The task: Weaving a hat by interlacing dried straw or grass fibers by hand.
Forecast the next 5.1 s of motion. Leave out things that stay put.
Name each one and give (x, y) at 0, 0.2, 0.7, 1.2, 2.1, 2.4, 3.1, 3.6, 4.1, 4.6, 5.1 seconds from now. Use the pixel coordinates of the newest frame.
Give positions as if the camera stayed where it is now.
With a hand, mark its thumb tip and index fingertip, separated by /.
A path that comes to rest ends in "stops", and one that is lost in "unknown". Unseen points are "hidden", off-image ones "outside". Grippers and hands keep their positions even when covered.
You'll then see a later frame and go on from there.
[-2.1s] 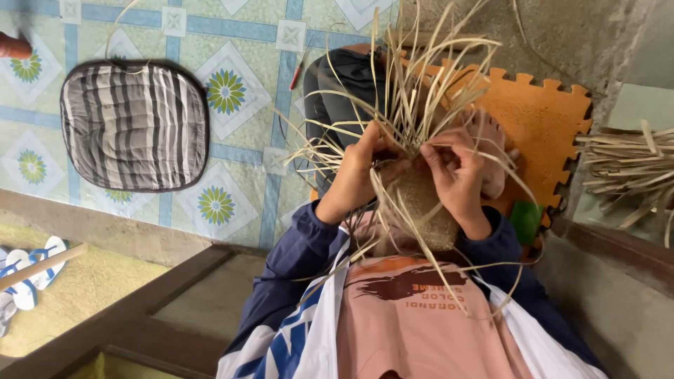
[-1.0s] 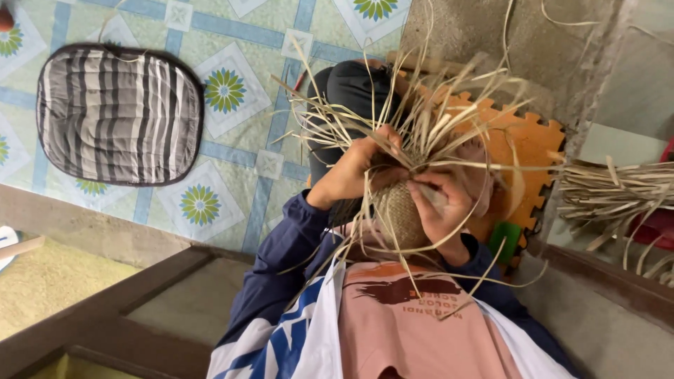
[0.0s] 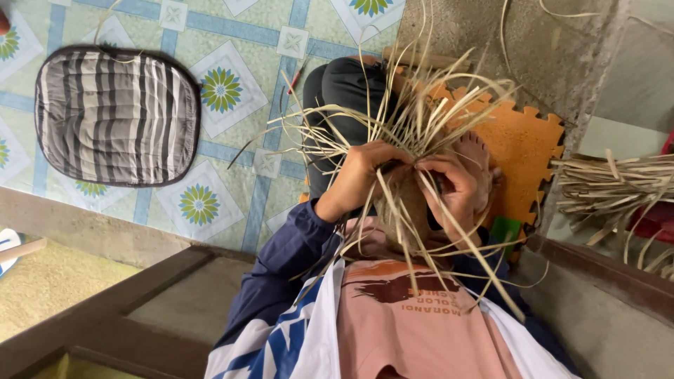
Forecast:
partly woven straw hat with loose strands: (405, 184) (405, 184) (405, 183) (403, 187) (405, 181) (402, 176) (356, 114) (414, 197) (404, 176) (408, 184) (408, 184)
left hand: (403, 167)/(407, 164) (405, 169)/(409, 164) (406, 161)/(410, 154) (407, 166)/(408, 149) (407, 164)/(403, 142) (403, 162)/(396, 137) (361, 80)/(332, 52) (391, 241)/(389, 239) (401, 157)/(383, 139) (408, 165)/(396, 156) (410, 166)/(398, 157)
right hand: (416, 172)/(419, 165) (412, 165)/(428, 156) (416, 157)/(421, 155) (408, 175)/(409, 175) (397, 188)/(403, 163) (368, 222)/(370, 217) (415, 255)/(400, 245) (426, 197)/(418, 165) (398, 190)/(420, 147) (424, 170)/(424, 160) (417, 169)/(433, 146)

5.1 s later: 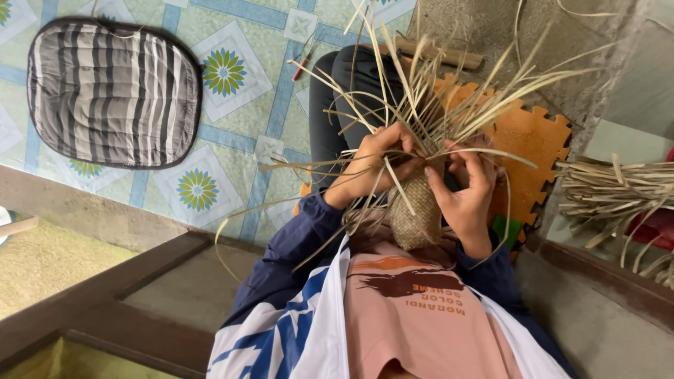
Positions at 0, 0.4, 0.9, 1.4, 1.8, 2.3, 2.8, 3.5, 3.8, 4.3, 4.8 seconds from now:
left hand: (420, 162)/(410, 153) (419, 161)/(406, 149) (426, 166)/(415, 164) (422, 163)/(427, 159) (422, 163)/(423, 152) (417, 161)/(417, 152) (417, 161)/(412, 157) (422, 167)/(414, 149) (415, 164)/(413, 143) (417, 164)/(406, 151) (423, 161)/(411, 151)
right hand: (426, 166)/(444, 143) (415, 177)/(413, 176) (436, 168)/(437, 158) (436, 167)/(442, 157) (434, 163)/(439, 151) (436, 157)/(441, 150) (423, 173)/(419, 172) (438, 153)/(439, 153) (430, 159)/(435, 155) (428, 159)/(438, 157) (419, 180)/(427, 175)

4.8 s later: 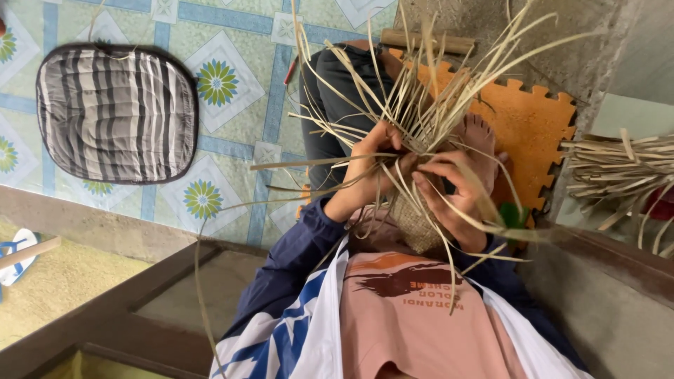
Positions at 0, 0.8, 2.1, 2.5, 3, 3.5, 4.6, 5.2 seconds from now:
left hand: (414, 154)/(400, 145) (414, 168)/(409, 147) (417, 164)/(414, 154) (418, 167)/(426, 160) (422, 161)/(421, 153) (417, 164)/(411, 163) (413, 159)/(407, 156) (414, 165)/(404, 164)
right hand: (412, 174)/(420, 169) (425, 166)/(438, 156) (430, 156)/(430, 153) (435, 159)/(439, 156) (436, 163)/(426, 158) (437, 138)/(436, 135) (424, 169)/(422, 169) (430, 159)/(438, 156)

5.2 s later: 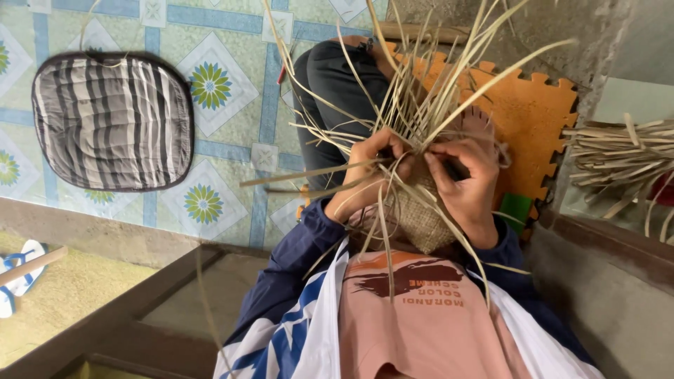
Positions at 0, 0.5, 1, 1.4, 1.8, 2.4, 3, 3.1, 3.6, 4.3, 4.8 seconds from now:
partly woven straw hat with loose strands: (417, 181) (415, 180) (410, 183) (401, 183) (391, 183) (394, 168) (393, 169) (391, 170) (398, 176) stops
left hand: (408, 161)/(398, 160) (412, 162)/(403, 167) (408, 156)/(402, 149) (399, 132)/(395, 122) (398, 161)/(388, 122) (378, 127)/(378, 120) (328, 167)/(330, 166) (372, 149)/(364, 140) (396, 156)/(392, 153) (398, 157)/(397, 148) (393, 154)/(396, 145)
right hand: (424, 153)/(433, 150) (421, 155)/(430, 155) (406, 179)/(406, 181) (371, 190)/(374, 183) unknown

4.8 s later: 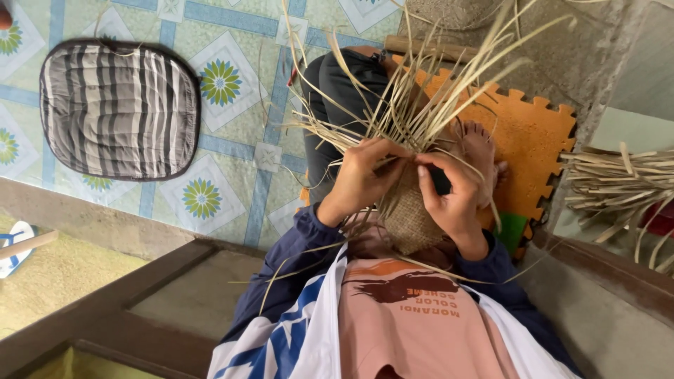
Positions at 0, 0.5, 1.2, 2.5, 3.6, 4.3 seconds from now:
left hand: (405, 164)/(409, 156) (404, 168)/(406, 163) (409, 160)/(406, 140) (413, 168)/(402, 151) (414, 166)/(423, 162) (415, 173)/(411, 168)
right hand: (420, 163)/(418, 156) (416, 151)/(422, 151) (403, 186)/(409, 169) (417, 173)/(421, 172) (423, 178)/(424, 171) (412, 146)/(419, 143)

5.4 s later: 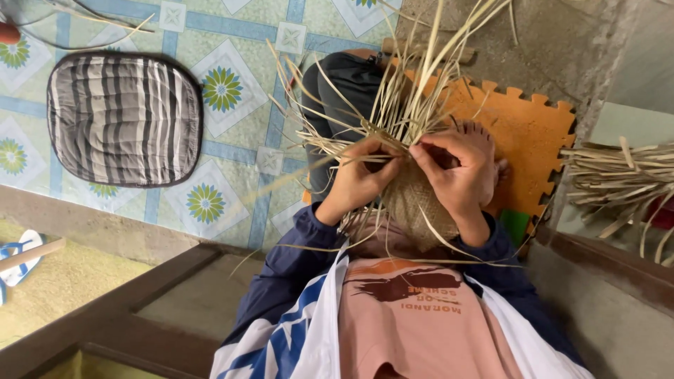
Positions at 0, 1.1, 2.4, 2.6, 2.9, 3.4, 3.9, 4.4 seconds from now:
left hand: (400, 163)/(400, 157) (400, 158)/(392, 141) (399, 161)/(385, 152) (403, 165)/(389, 154) (404, 166)/(395, 160) (401, 167)/(410, 172) (409, 167)/(407, 157) (403, 164)/(397, 161)
right hand: (410, 146)/(420, 141) (411, 180)/(415, 158) (397, 170)/(395, 176) (412, 168)/(406, 167) (413, 164)/(414, 158) (416, 164)/(415, 161) (418, 164)/(415, 160) (410, 156)/(416, 151)

